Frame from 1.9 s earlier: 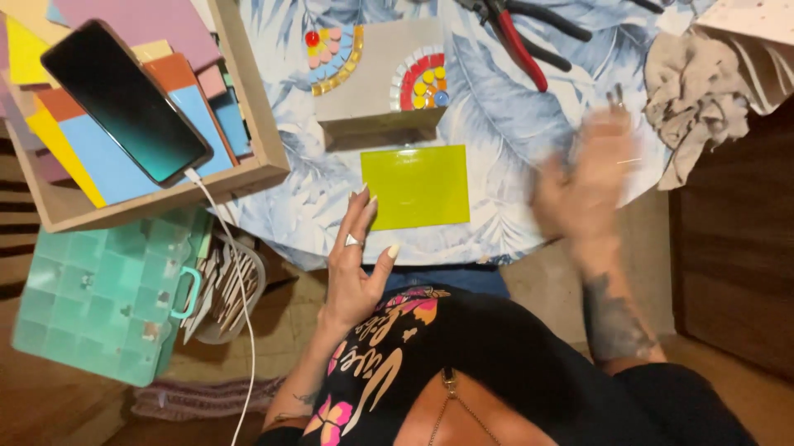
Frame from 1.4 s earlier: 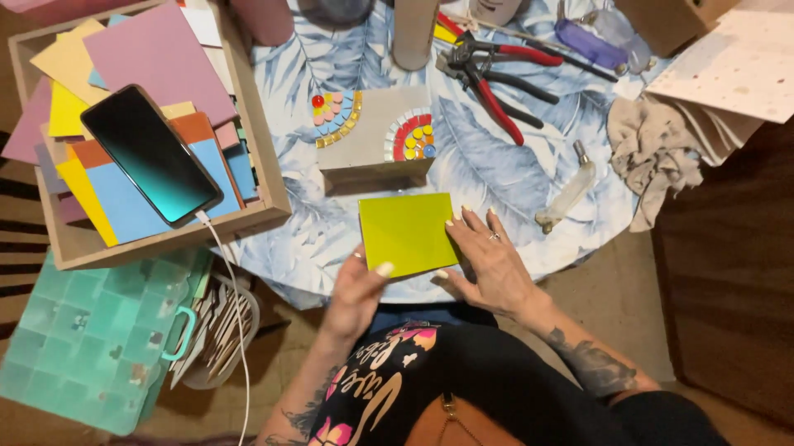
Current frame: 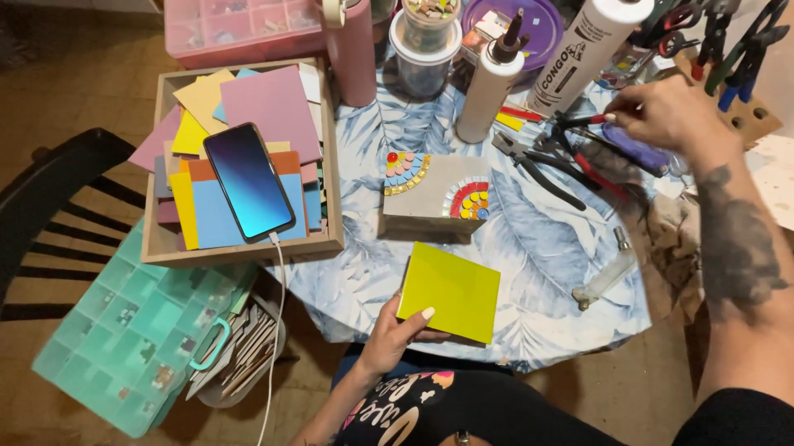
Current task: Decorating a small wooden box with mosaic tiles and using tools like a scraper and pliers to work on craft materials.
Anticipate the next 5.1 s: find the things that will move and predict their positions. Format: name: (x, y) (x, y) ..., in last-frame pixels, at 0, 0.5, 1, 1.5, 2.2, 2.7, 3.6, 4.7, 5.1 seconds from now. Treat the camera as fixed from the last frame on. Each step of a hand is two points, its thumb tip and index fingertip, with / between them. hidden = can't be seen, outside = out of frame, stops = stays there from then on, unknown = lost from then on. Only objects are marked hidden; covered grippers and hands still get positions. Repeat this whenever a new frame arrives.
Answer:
lime green tile: (449, 292) (444, 295) (438, 283) (417, 266) (392, 229) (407, 239) (419, 242) (432, 270) (423, 275)
black-handled flat pliers: (536, 166) (536, 166) (579, 160) (585, 224) (545, 284) (522, 306) (511, 305) (505, 326) (498, 326)
red-handled tile nippers: (583, 139) (574, 146) (596, 194) stops
left hand: (431, 313)/(437, 290) (423, 316)/(431, 294) (415, 310)/(423, 285) (376, 290)/(388, 264) (383, 272)/(371, 235) (392, 277)/(384, 242) (403, 279)/(396, 246) (386, 266)/(384, 286) (380, 262)/(382, 278)
right hand: (611, 122)/(613, 115) (572, 157)/(591, 152) (606, 166)/(611, 186) (581, 254)/(571, 242) (576, 302)/(575, 311) (553, 322)/(544, 318) (544, 323)/(538, 319) (552, 342)/(553, 326) (541, 335)/(543, 322)

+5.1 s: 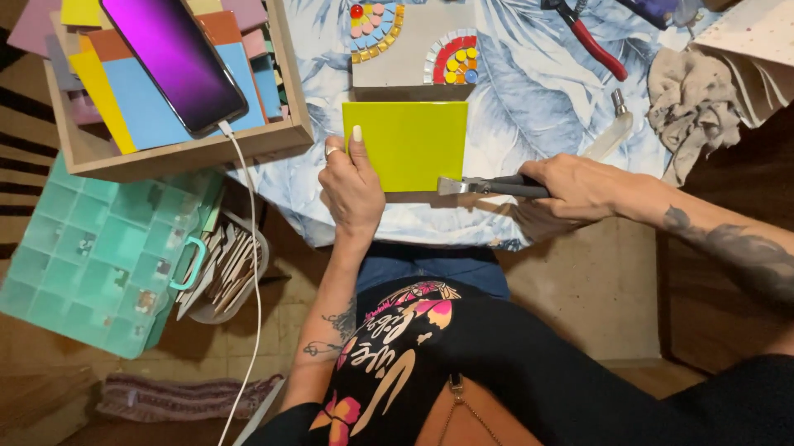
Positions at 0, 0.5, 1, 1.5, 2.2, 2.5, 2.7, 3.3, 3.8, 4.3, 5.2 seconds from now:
lime green tile: (404, 146) (415, 143) (418, 158) (420, 178) (380, 200) (384, 177) (388, 177) (394, 176) (392, 176) (390, 178) (399, 181)
black-handled flat pliers: (494, 187) (498, 186) (510, 191) (520, 154) (542, 178) (531, 183) (526, 182) (515, 181) (506, 183) (498, 186) (499, 189)
left hand: (351, 134)/(357, 157) (366, 130)/(368, 153) (377, 153)/(376, 171) (385, 190)/(382, 185) (396, 220)/(379, 191) (393, 202)/(385, 172) (395, 200)/(388, 172) (402, 197)/(400, 173) (401, 197)/(399, 175) (399, 199)/(395, 173) (407, 199)/(405, 177)
right hand: (534, 205)/(536, 192) (543, 203)/(540, 195) (545, 205)/(540, 181) (579, 175)/(554, 157) (565, 211)/(557, 206) (551, 215)/(537, 211) (541, 209)/(548, 218) (529, 209)/(546, 224) (521, 206)/(533, 221) (523, 211)/(528, 187) (525, 216)/(525, 216)

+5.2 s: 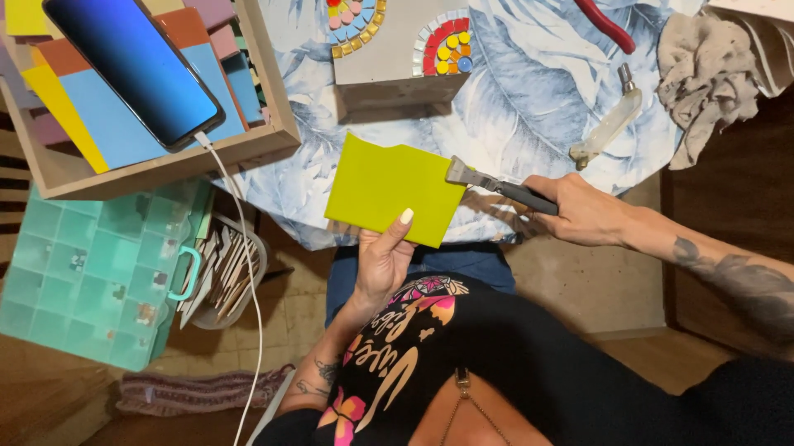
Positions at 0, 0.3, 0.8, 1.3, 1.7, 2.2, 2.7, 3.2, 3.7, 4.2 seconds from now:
lime green tile: (395, 191) (396, 191) (397, 188) (404, 192) (421, 196) (430, 197) (428, 198) (430, 198) (422, 192) (408, 202)
black-handled flat pliers: (501, 187) (502, 191) (510, 191) (536, 171) (521, 190) (513, 190) (505, 193) (502, 197) (521, 194) (545, 161)
lime green tile strip: hidden hidden (438, 159) (481, 126) stops
left hand: (405, 209)/(401, 186) (405, 211)/(401, 186) (405, 212)/(397, 183) (414, 220)/(405, 189) (428, 225)/(422, 193) (435, 222)/(435, 195) (434, 223)/(436, 197) (433, 221)/(433, 194) (425, 219)/(425, 192) (416, 234)/(415, 206)
right hand: (531, 215)/(530, 214) (531, 216)/(531, 216) (532, 221)/(540, 231) (557, 212)/(559, 200) (543, 221)/(529, 229) (531, 219)/(545, 231) (523, 220)/(529, 190) (524, 222)/(520, 218) (545, 223)/(537, 227) (553, 195)/(577, 195)

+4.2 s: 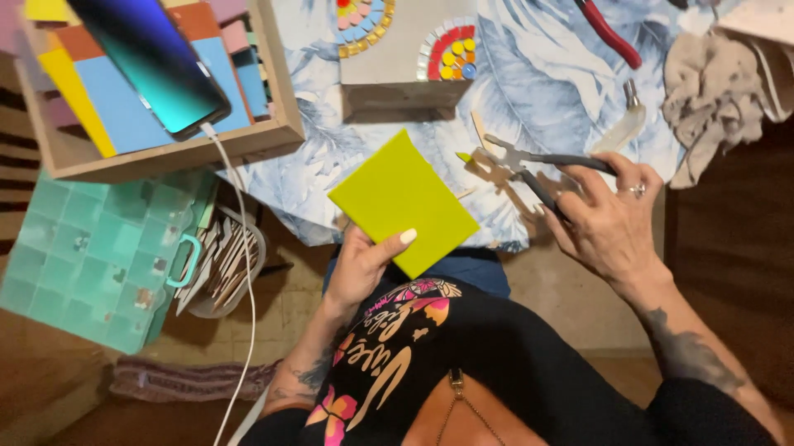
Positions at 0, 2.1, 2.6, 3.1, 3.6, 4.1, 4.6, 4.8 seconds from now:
lime green tile: (403, 203) outside outside outside stops
black-handled flat pliers: (541, 171) (590, 104) (587, 65) (539, 32) (532, 13) stops
red-handled tile nippers: (608, 32) (608, 32) (608, 32) (608, 32) (608, 32) (608, 32) outside outside
lime green tile strip: (479, 126) (479, 126) (479, 126) (479, 126) (479, 126) (511, 151) (470, 174) (455, 169)
left hand: (409, 235)/(409, 207) outside outside (579, 212)/(593, 200) (476, 168)/(503, 149) (507, 149)/(503, 148) (464, 183)/(473, 160) (444, 178)/(457, 156)
right hand: (547, 204)/(570, 206) (572, 149)/(563, 146) (575, 113)/(571, 106) (556, 66)/(562, 57) (585, 51)/(605, 26) (668, 96)/(679, 83) (611, 18)/(624, 14) outside

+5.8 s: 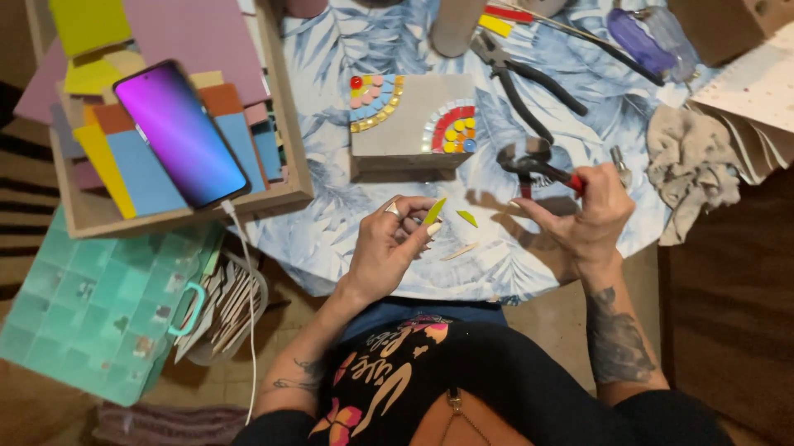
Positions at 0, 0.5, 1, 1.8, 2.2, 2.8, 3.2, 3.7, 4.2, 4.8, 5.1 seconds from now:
red-handled tile nippers: (541, 171) (559, 168) (574, 198) (532, 215) (530, 214) (531, 210) (567, 195) (516, 221) (511, 225) (524, 228) (529, 226)
lime green tile strip: (433, 213) (411, 205) (462, 212) (464, 223) (462, 221) (467, 221) (459, 221) (443, 213) (444, 216) (455, 217) (464, 218)
left hand: (432, 226)/(432, 206) (404, 216)/(404, 203) (461, 215)/(474, 199) (468, 227)/(481, 220) (468, 227)/(479, 220) (474, 225)/(483, 218) (467, 223)/(462, 199) (436, 212)/(426, 203) (439, 215)/(429, 206) (431, 211)/(441, 201) (446, 218)/(450, 208)
right hand: (519, 193)/(573, 182) (529, 197)/(587, 165) (597, 222)/(576, 188) (575, 232)/(544, 204) (570, 230)/(542, 205) (573, 220)/(555, 203) (588, 222)/(570, 191) (544, 245)/(523, 214) (539, 245)/(516, 212) (550, 248)/(529, 222) (558, 252)/(541, 222)

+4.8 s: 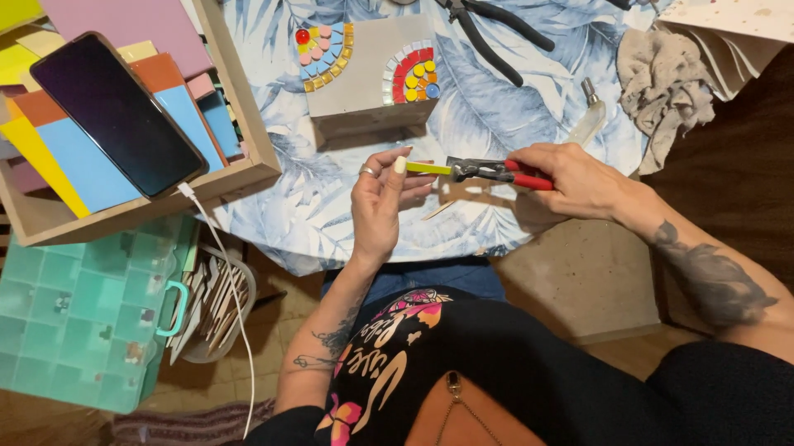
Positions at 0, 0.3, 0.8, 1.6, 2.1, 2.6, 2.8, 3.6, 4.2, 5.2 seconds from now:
red-handled tile nippers: (499, 172) (504, 170) (508, 152) (482, 172) (482, 172) (487, 167) (490, 165) (543, 148) (542, 149) (482, 175)
lime green tile strip: (426, 168) (435, 168) (424, 168) (415, 175) (415, 176) (415, 174) (414, 172) (364, 177) (364, 177) hidden
lime green tile strip: (439, 209) (439, 209) (439, 209) (439, 209) (439, 209) (439, 209) (439, 209) (439, 209) (441, 204) (422, 184)
left hand: (398, 163)/(408, 152) (415, 168)/(419, 158) (402, 169)/(404, 163) (392, 174)/(395, 167) (393, 175)/(395, 168) (394, 173)/(398, 168) (392, 172)/(395, 168) (418, 181)/(424, 165) (433, 209)/(425, 200) (408, 179)/(408, 183)
right hand: (528, 189)/(504, 165) (536, 192)/(516, 165) (544, 177)/(520, 144) (515, 187)/(486, 156) (512, 186)/(486, 159) (513, 185)/(497, 161) (520, 179)/(499, 154) (527, 196)/(516, 169) (524, 195)/(515, 166) (517, 190)/(487, 162)

